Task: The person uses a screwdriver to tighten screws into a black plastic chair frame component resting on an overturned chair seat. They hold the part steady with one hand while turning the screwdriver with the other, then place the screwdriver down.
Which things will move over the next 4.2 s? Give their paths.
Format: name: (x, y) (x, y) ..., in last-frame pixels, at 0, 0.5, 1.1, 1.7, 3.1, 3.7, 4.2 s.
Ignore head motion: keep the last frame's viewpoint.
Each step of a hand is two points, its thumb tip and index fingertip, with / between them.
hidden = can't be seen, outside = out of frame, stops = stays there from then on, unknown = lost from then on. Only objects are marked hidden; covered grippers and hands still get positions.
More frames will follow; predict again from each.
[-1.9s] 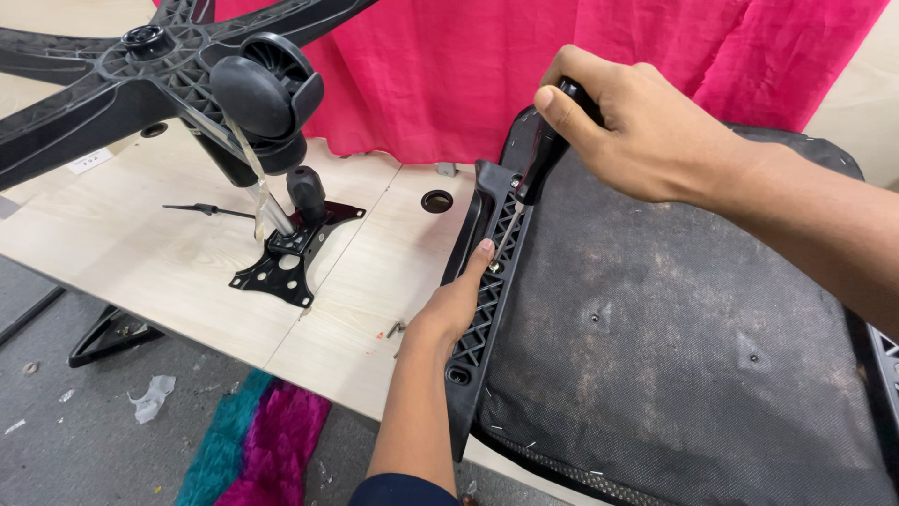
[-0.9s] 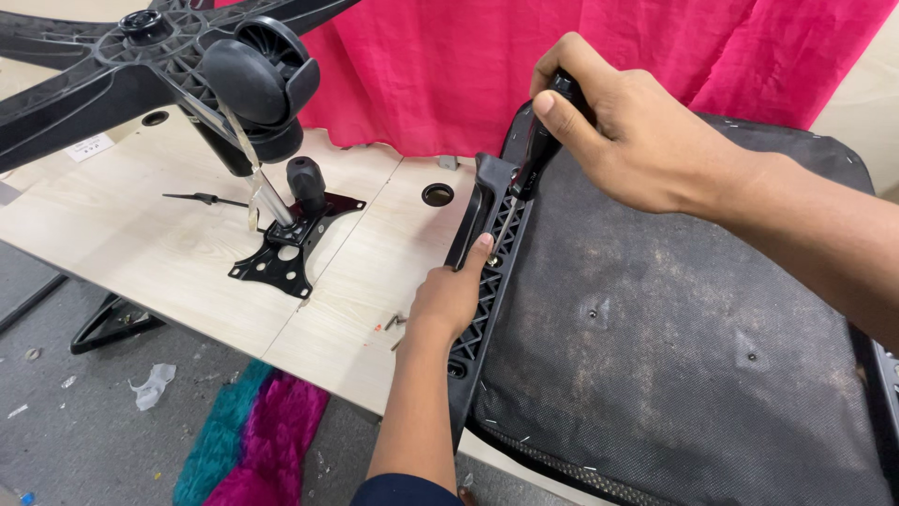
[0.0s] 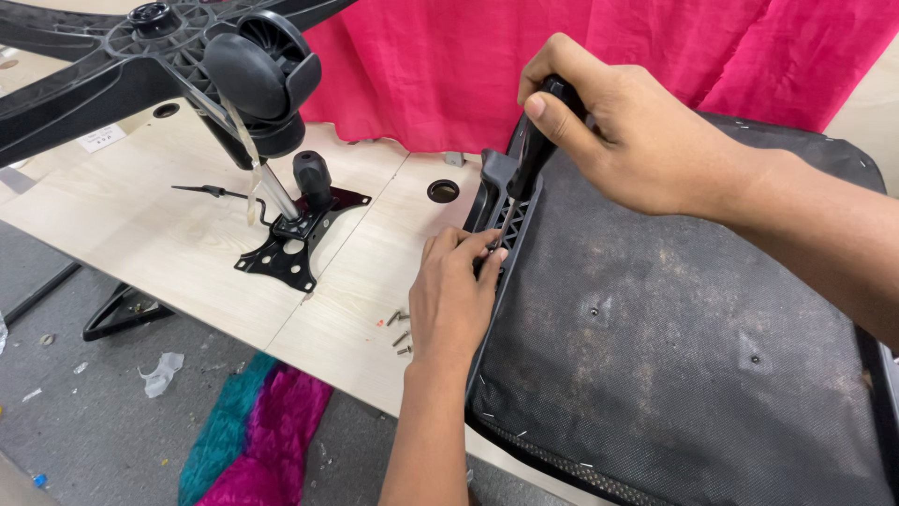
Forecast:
black-handled screwdriver: (527, 171) (509, 171) (512, 171) (518, 168) (509, 173) (547, 162) (603, 201)
left hand: (501, 255)/(497, 238) (505, 247)/(495, 243) (502, 251)/(492, 254) (501, 254)/(489, 252) (496, 255)/(484, 257) (492, 258)/(487, 251) (493, 262)/(489, 248)
right hand: (527, 106)/(533, 99) (496, 113)/(500, 101) (503, 102)/(511, 97) (518, 93)/(535, 93) (508, 108)/(512, 94) (563, 76)/(580, 82) (621, 138)/(623, 156)

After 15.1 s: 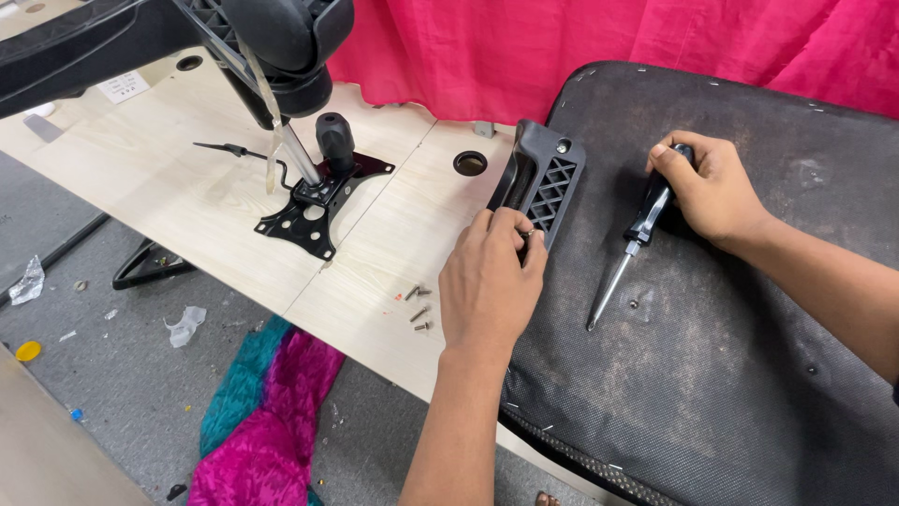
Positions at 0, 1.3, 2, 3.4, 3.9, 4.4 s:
black-handled screwdriver: (642, 225) (642, 227) (645, 224) (642, 192) (635, 202) (626, 211)
metal screw with washer: (528, 233) (530, 233) hidden (421, 285) stops
bunch of small metal screws: (420, 308) (420, 308) (420, 308) (433, 285) (432, 286) (446, 292)
left hand: (539, 237)/(525, 239) (539, 234)/(515, 242) (505, 211)/(509, 251) (426, 282)/(426, 280) (437, 296)/(439, 300) (447, 293)/(446, 298)
right hand: (655, 151)/(653, 177) (657, 151)/(652, 178) (658, 150)/(655, 174) (638, 126)/(669, 133) (629, 132)/(655, 142) (620, 140)/(645, 149)

